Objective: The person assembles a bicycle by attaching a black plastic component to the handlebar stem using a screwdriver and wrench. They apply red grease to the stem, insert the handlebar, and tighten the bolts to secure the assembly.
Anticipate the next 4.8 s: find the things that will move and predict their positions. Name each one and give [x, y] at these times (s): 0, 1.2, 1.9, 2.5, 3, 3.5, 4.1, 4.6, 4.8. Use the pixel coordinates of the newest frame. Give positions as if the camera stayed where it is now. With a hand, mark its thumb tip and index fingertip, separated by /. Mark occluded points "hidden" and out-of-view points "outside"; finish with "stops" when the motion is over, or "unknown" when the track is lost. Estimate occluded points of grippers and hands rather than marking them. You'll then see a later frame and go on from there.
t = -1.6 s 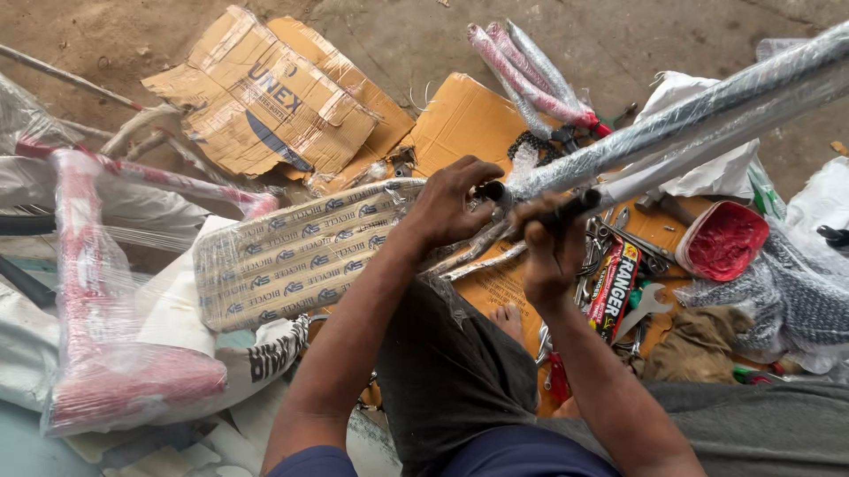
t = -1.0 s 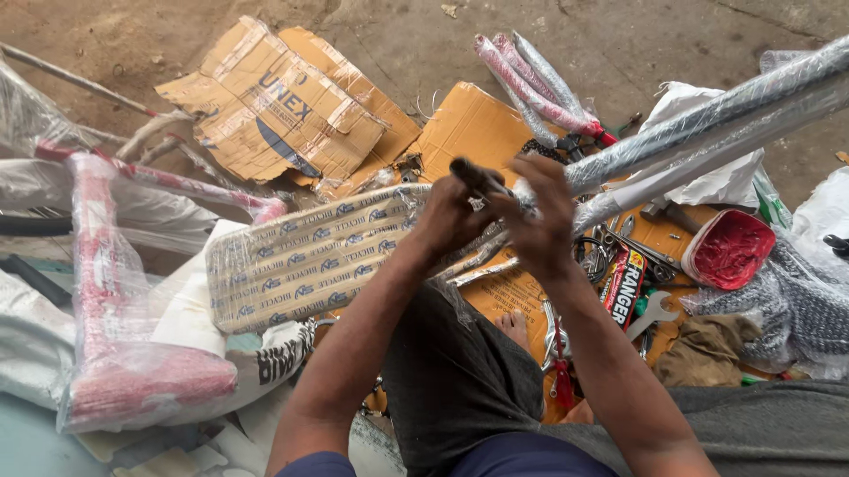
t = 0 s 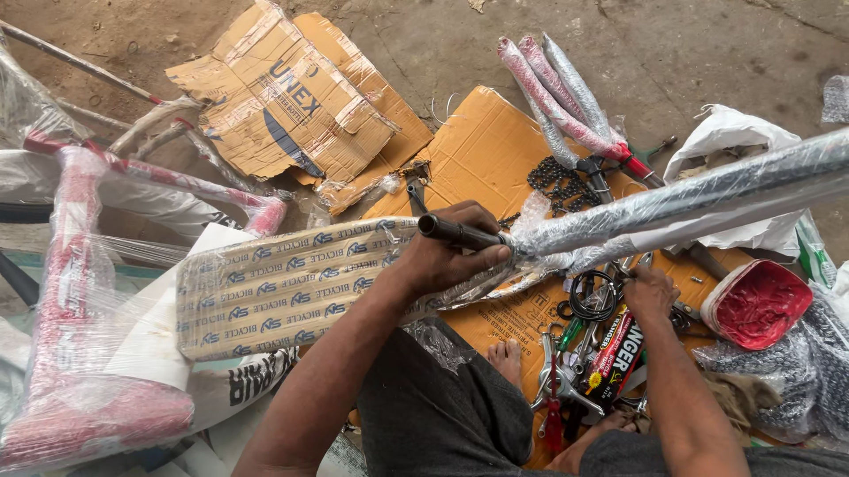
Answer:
black seat post tube: [460, 233] [465, 194] [463, 204] [471, 222] [468, 229] [457, 221] [466, 223] stops
steel ring wrench: [643, 264] [564, 291] [559, 265] [545, 259] [566, 272] [511, 296] [513, 291] [565, 270] [512, 290]
left hand: [508, 256]/[494, 240] [502, 220]/[495, 217] [499, 228]/[491, 223] [508, 246]/[497, 240] [504, 249]/[495, 239] [498, 249]/[490, 238] [507, 247]/[497, 241] [504, 238]/[492, 236] [508, 239]/[496, 237]
right hand: [627, 280]/[632, 271] [537, 291]/[536, 278] [535, 260]/[519, 247] [560, 252]/[555, 233] [597, 256]/[609, 252] [495, 293]/[496, 289] [498, 296]/[500, 294] [516, 277]/[538, 280] [512, 277]/[504, 284]

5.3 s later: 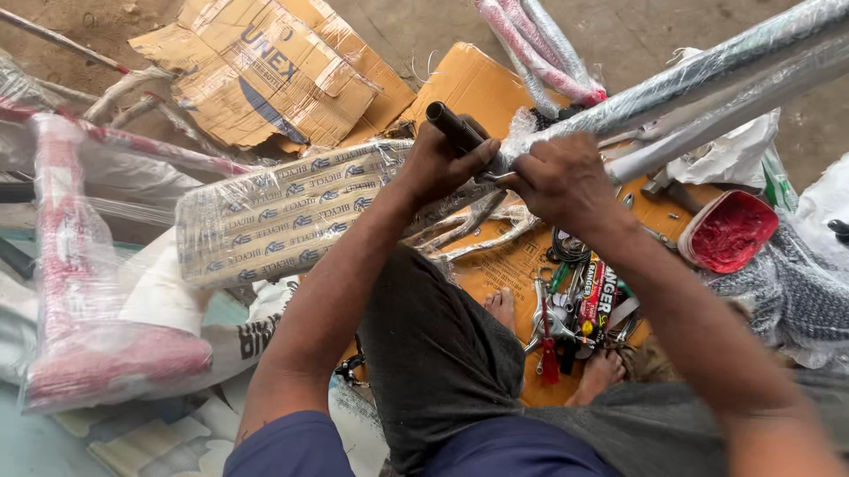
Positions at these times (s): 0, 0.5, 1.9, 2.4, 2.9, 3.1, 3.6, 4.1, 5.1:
black seat post tube: [458, 131] [459, 139] [453, 130] [455, 129] [465, 120] [467, 130] [457, 125] [454, 111] [458, 111]
steel ring wrench: [544, 175] [540, 203] [539, 204] [583, 139] [508, 198] [517, 210] [553, 195] [507, 198] [530, 189]
left hand: [493, 149]/[481, 152] [497, 150]/[482, 154] [498, 147]/[484, 151] [499, 148]/[486, 152] [504, 149]/[491, 150] [503, 149]/[489, 150] [501, 145]/[481, 152] [499, 144]/[486, 147] [489, 184]/[482, 153]
right hand: [503, 186]/[531, 183] [497, 202]/[521, 199] [512, 200]/[523, 201] [502, 181]/[534, 181] [496, 191]/[496, 195] [494, 205]/[498, 206] [520, 201]/[538, 201] [502, 195]/[499, 200] [509, 189]/[518, 185]

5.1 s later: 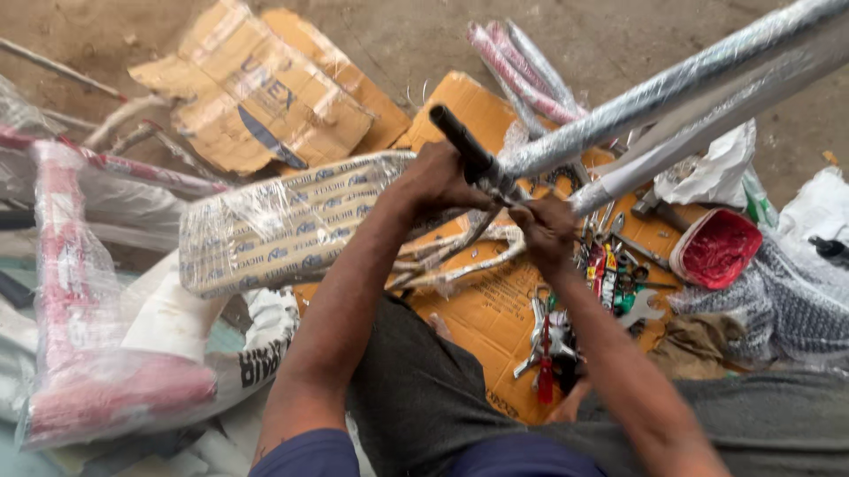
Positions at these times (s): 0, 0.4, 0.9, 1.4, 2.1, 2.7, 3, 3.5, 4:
steel ring wrench: [528, 212] [555, 183] [566, 173] [513, 205] [512, 212] [511, 216] [563, 190] [533, 196] [577, 176]
right hand: [508, 212]/[516, 208] [512, 196]/[537, 193] [519, 201]/[551, 195] [507, 201]/[503, 208] [510, 207]/[503, 210] [507, 211]/[510, 198] [519, 204]/[544, 197] [511, 199]/[527, 196] [521, 201]/[554, 196]

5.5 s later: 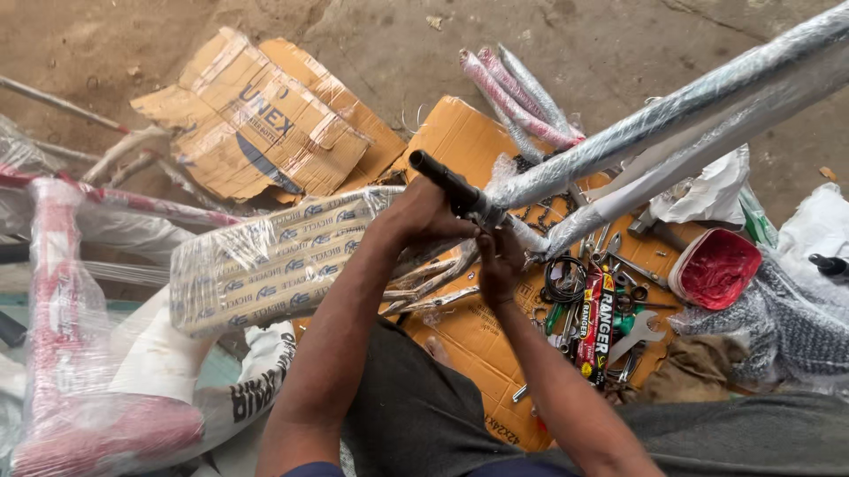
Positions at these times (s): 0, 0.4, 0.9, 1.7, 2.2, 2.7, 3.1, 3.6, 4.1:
steel ring wrench: [488, 238] [553, 200] [559, 189] [547, 199] [498, 235] [558, 190] [551, 195] [488, 239] [549, 205]
left hand: [477, 226]/[469, 198] [474, 224]/[475, 199] [474, 226]/[471, 210] [477, 226]/[470, 207] [487, 204]/[474, 201] [489, 193]/[467, 204] [490, 194]/[466, 205] [485, 196]/[467, 202] [490, 196]/[457, 212]
right hand: [484, 233]/[489, 226] [508, 220]/[536, 216] [510, 211]/[539, 208] [502, 219]/[532, 215] [489, 227]/[491, 232] [498, 216]/[532, 212] [505, 218]/[530, 208] [485, 234]/[489, 227] [503, 227]/[529, 221]

